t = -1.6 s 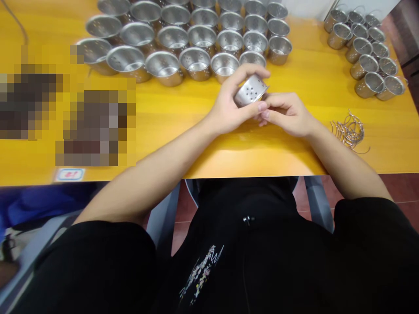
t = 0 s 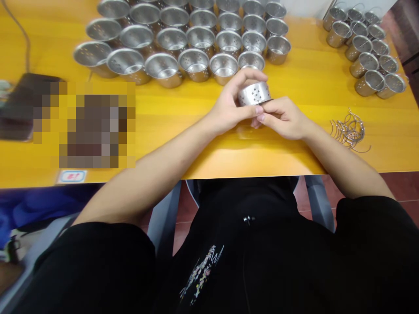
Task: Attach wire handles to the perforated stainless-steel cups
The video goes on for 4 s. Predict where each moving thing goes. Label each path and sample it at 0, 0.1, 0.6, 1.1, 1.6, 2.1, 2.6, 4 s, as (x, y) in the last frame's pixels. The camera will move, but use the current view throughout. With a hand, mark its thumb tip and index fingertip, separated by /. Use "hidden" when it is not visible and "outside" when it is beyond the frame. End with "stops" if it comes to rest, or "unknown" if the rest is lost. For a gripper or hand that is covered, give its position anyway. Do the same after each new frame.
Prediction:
left hand: (261, 118)/(260, 83) (261, 119)/(260, 82) (263, 121)/(258, 78) (261, 122)/(258, 75) (260, 120)/(258, 76) (261, 120)/(258, 76) (264, 117)/(257, 76) (261, 118)/(255, 79)

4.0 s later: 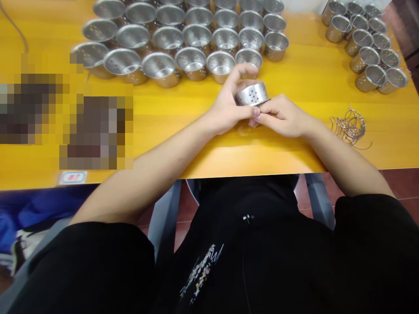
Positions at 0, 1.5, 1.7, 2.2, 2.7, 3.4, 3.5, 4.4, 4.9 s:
perforated steel cup: (252, 94) (253, 88) (254, 90) (254, 98) (256, 94) (252, 90) (252, 100) (253, 100) (255, 102)
curved wire handle: hidden (257, 96) (258, 97) (265, 93) (270, 89) (265, 92) (264, 93) (263, 98) (264, 101)
left hand: (260, 116)/(253, 76) (259, 119)/(258, 79) (260, 119)/(258, 80) (262, 128)/(262, 89) (264, 122)/(259, 87) (265, 108)/(258, 80) (259, 89)/(259, 80) (259, 94)/(259, 89) (261, 99)/(262, 91)
right hand: (251, 119)/(251, 129) (260, 102)/(255, 103) (254, 111)/(253, 110) (257, 105)/(259, 107) (262, 92)/(264, 87) (257, 100)/(264, 100) (258, 97)/(263, 98) (257, 98)/(271, 113) (253, 97)/(279, 115)

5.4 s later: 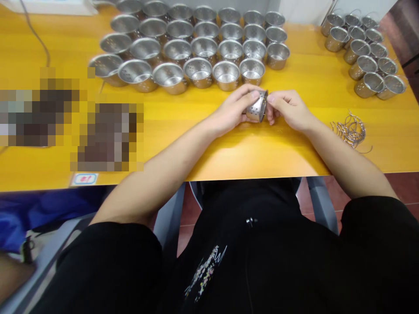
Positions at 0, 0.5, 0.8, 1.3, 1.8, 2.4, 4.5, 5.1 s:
perforated steel cup: (257, 106) (257, 103) (257, 103) (257, 104) (256, 103) (255, 105) (261, 113) (262, 115)
left hand: (263, 88)/(261, 96) (260, 78)/(261, 93) (260, 78)/(263, 92) (261, 79)/(262, 91) (271, 127)/(266, 88) (272, 126)/(262, 94) (259, 98)/(251, 99) (261, 114)/(252, 108)
right hand: (263, 93)/(271, 114) (267, 89)/(268, 102) (267, 87)/(268, 103) (260, 85)/(269, 100) (264, 89)/(270, 104) (264, 92)/(267, 112) (262, 98)/(259, 98) (257, 106)/(262, 105)

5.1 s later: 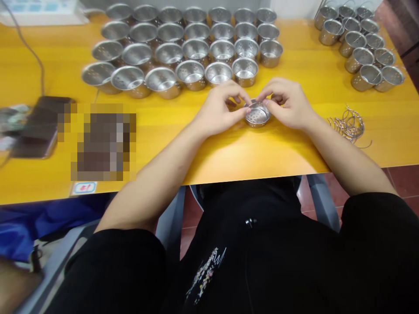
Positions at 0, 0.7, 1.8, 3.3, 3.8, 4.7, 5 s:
perforated steel cup: (257, 114) (256, 115) (255, 114) (258, 125) stops
curved wire handle: (256, 104) (255, 105) (256, 103) (255, 116) (257, 117) stops
left hand: (256, 113)/(247, 107) (258, 109)/(248, 107) (257, 102)/(247, 106) (259, 120)/(252, 113) (259, 120)/(250, 115) (259, 125)/(250, 119) (260, 126)/(250, 119)
right hand: (252, 106)/(257, 104) (254, 109)/(255, 106) (253, 106)/(255, 104) (259, 115)/(256, 115) (257, 118)/(254, 114) stops

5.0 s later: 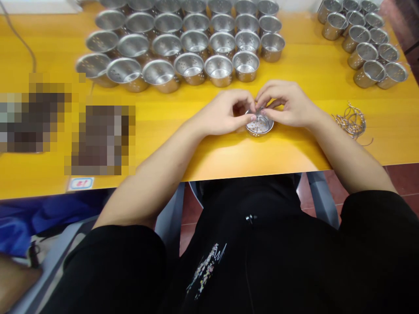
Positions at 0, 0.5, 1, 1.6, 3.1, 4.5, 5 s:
perforated steel cup: (260, 123) (260, 123) (260, 124) (262, 125) (257, 107) (258, 99) (256, 97)
curved wire handle: (258, 116) (259, 117) (261, 118) (263, 120) (258, 99) (259, 85) (258, 83)
left hand: (261, 123)/(251, 116) (264, 118)/(251, 113) (267, 121)/(253, 115) (271, 124)/(255, 116) (255, 127)/(256, 80) (256, 116)/(249, 71) (255, 114)/(248, 73)
right hand: (259, 116)/(258, 112) (258, 113)/(255, 101) (257, 114)/(253, 105) (256, 115)/(255, 109) (258, 102)/(258, 99) (256, 120)/(247, 78) (254, 118)/(249, 75)

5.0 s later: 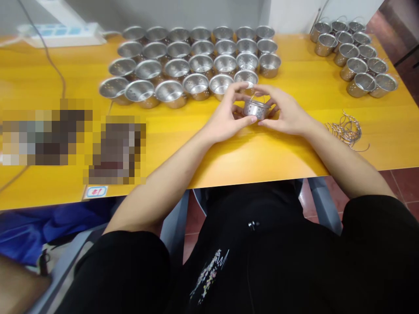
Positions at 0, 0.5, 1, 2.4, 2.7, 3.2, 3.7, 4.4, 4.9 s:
perforated steel cup: (256, 109) (254, 109) (254, 108) (255, 108) (256, 109) (258, 110) (255, 107) (259, 105) (311, 70)
right hand: (255, 128)/(249, 90) (255, 125)/(254, 97) (256, 127)/(249, 89) (255, 126)/(247, 92) (253, 129)/(246, 95) (254, 131)/(245, 96) (253, 125)/(248, 89) (258, 124)/(251, 88) (307, 82)/(311, 69)

